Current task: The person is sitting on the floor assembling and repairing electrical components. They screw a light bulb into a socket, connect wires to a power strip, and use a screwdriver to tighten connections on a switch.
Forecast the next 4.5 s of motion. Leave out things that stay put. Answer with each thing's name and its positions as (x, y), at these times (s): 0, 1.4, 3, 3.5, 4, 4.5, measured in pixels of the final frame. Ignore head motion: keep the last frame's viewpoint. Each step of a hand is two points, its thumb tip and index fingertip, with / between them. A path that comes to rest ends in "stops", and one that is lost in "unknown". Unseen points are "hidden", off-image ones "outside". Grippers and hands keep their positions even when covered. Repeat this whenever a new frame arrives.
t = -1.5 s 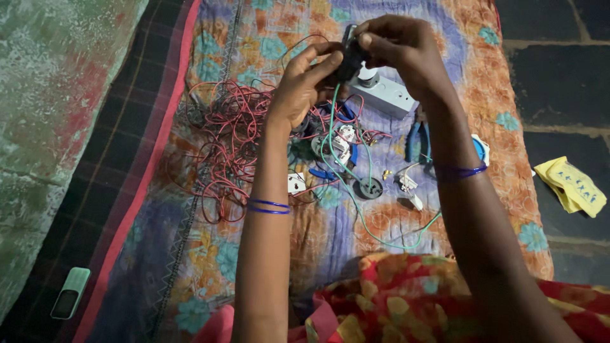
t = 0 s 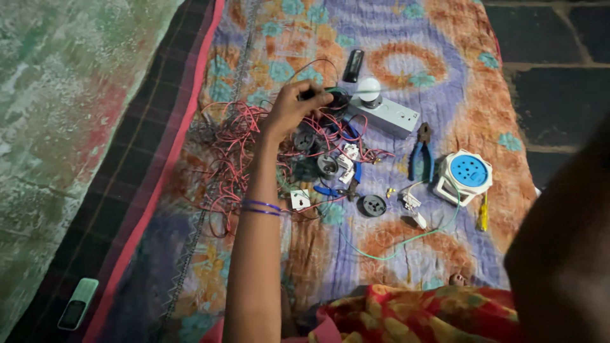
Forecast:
black electrical plug: hidden hidden hidden (558, 93) (503, 112) (421, 15)
green wire: (419, 233) (440, 40) hidden (495, 137) (451, 144) (381, 71)
left hand: (328, 97)/(326, 99) (339, 39)/(340, 58) (304, 91)/(296, 105) (304, 152)/(304, 151) (306, 107)/(305, 103) (271, 0)/(304, 2)
right hand: (540, 30)/(522, 33) (538, 48)/(531, 47) unknown

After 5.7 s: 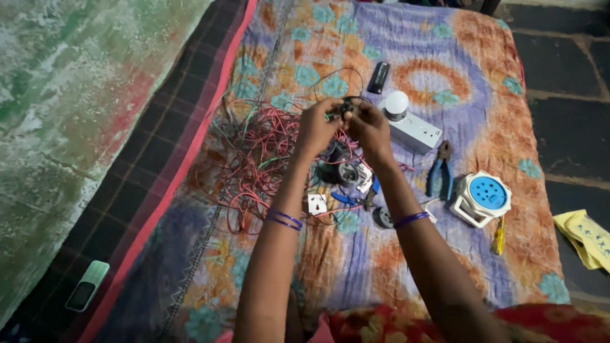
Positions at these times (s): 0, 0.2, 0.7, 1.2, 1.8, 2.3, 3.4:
black electrical plug: (346, 109) (350, 106) (367, 114) (374, 116) (370, 112) (376, 109) (376, 109)
green wire: (272, 160) (272, 161) (250, 118) stops
left hand: (341, 118)/(340, 99) (342, 114)/(344, 101) (361, 113)/(364, 100) (365, 112)/(358, 112) (359, 107)/(355, 108) (369, 109)/(361, 105) (371, 107)/(366, 106)
right hand: (349, 115)/(352, 103) (356, 114)/(354, 102) (382, 114)/(372, 113) (387, 114)/(374, 116) (381, 113)/(374, 106) (389, 107)/(380, 107) (390, 110)/(379, 100)

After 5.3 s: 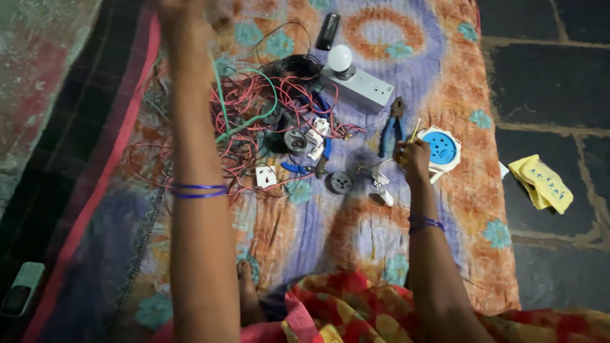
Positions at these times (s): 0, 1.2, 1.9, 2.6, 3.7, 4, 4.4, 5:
green wire: (243, 124) (248, 109) stops
yellow screwdriver: (412, 139) (352, 135) (388, 108) (393, 131) (397, 122) (406, 99) (408, 91) (408, 89)
white switch housing: (320, 127) (320, 127) (320, 127) (320, 130) (334, 104) (348, 107) (351, 120) (359, 112)
grey bulb holder: (295, 142) (305, 147) (302, 75) hidden hidden (302, 125) stops
small brass terminal: hidden hidden hidden (374, 135) (373, 132) (381, 111) (377, 114) (369, 113)
left hand: (234, 12)/outside (304, 150)/(299, 146) (300, 94)/(304, 84) (312, 133)/(313, 131) (327, 105)/(329, 99) (332, 116)/(339, 104) (337, 118)/(348, 103) (345, 114)/(351, 97)
right hand: (407, 132)/(404, 133) (351, 155)/(354, 150) (376, 121)/(373, 120) (378, 143)/(375, 137) (380, 136)/(378, 129) (386, 118)/(384, 112) (382, 120)/(381, 111) (380, 118)/(381, 111)

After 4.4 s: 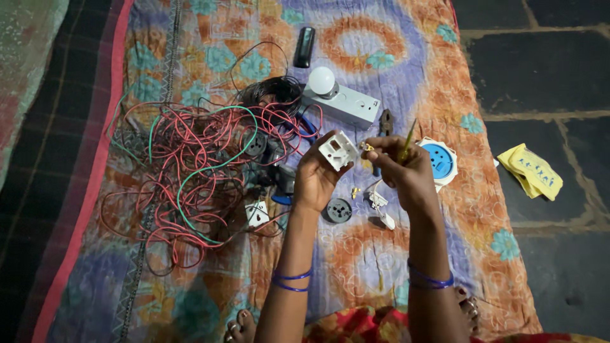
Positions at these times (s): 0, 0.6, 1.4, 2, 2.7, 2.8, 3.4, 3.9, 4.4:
yellow screwdriver: (407, 145) (410, 147) (424, 149) (410, 150) (397, 160) (395, 161) (384, 169) (375, 160) (369, 163)
white switch housing: (338, 151) (347, 143) (350, 148) (357, 144) (357, 140) (356, 141) (354, 138) (349, 129) (351, 127)
small brass terminal: (367, 147) (359, 148) (372, 145) (369, 146) (362, 150) (358, 152) (352, 149) (349, 140) hidden
left hand: (323, 150)/(333, 132) (331, 147)/(336, 128) (334, 149)/(341, 129) (341, 152)/(346, 127) (341, 144)/(344, 124) (340, 144)/(344, 125) (337, 139)/(341, 120) (333, 129)/(338, 113) (336, 122)/(343, 107)
right hand: (373, 153)/(370, 143) (372, 154)/(371, 145) (384, 150)/(387, 143) (380, 149)/(385, 145) (373, 154)/(378, 148) (369, 157)/(374, 151) (361, 156)/(363, 148) (356, 150)/(358, 138) (355, 145)/(357, 136)

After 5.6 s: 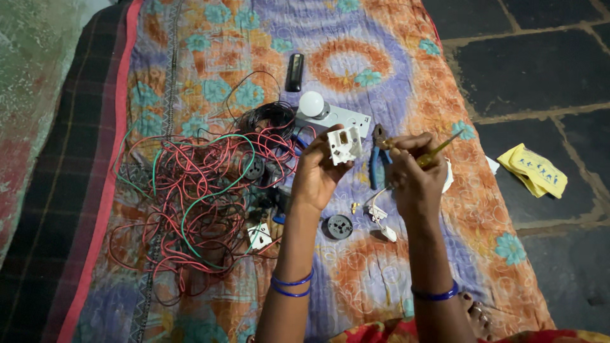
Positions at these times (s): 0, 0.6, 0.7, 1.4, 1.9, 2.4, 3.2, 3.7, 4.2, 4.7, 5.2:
yellow screwdriver: (436, 152) (398, 142) (393, 146) (403, 149) (389, 155) (376, 161) (375, 155) (380, 150) (404, 147) (429, 144) (402, 153)
white switch housing: (344, 145) (343, 146) (346, 146) (350, 147) (353, 147) (354, 147) (357, 146) (355, 143) (352, 141) (353, 144) (358, 145)
small brass terminal: (385, 144) hidden hidden hidden (351, 152) hidden hidden hidden (371, 146) (376, 149) (370, 146)
left hand: (329, 142)/(338, 128) (328, 145)/(336, 135) (329, 146)/(337, 138) (335, 147)/(343, 138) (340, 146)/(348, 137) (338, 145)/(346, 135) (340, 149)/(347, 134) (336, 145)/(342, 131) (333, 143)/(338, 129) (333, 143)/(338, 129) (340, 146)/(343, 131)
right hand: (395, 153)/(401, 145) (384, 148)/(367, 142) (379, 150)/(366, 143) (370, 152)/(370, 137) (358, 160)/(361, 147) (359, 163)/(358, 149) (356, 158)/(364, 152) (359, 153)/(365, 148) (386, 141)/(390, 141) (391, 146)/(391, 141) (378, 145)/(382, 137)

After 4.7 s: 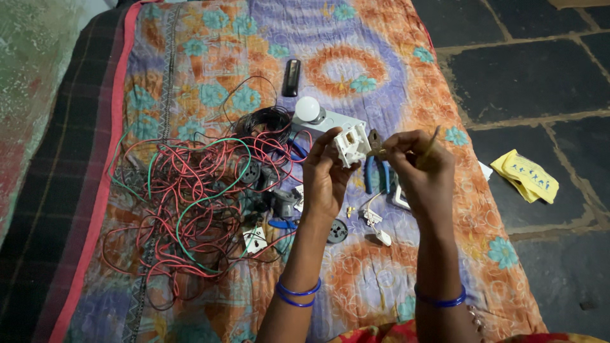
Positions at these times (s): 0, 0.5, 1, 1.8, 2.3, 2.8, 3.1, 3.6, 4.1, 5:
yellow screwdriver: (428, 148) (401, 156) (399, 159) (391, 149) (398, 153) (376, 153) (380, 153) (357, 149) (377, 170) (367, 172)
white switch housing: (353, 146) (358, 147) (355, 146) (357, 143) (353, 143) (356, 144) (352, 144) (340, 147) (339, 143) (341, 148)
small brass terminal: (376, 152) (370, 148) (363, 148) (366, 148) (358, 155) hidden hidden hidden (335, 154) (338, 159)
right hand: (390, 149)/(391, 144) (378, 147)/(382, 140) (369, 155)/(375, 146) (371, 146)/(379, 145) (366, 156)/(371, 155) (354, 155)/(365, 152) (355, 156)/(360, 148) (342, 156)/(351, 150) (375, 177)/(369, 158) (360, 179)/(355, 165)

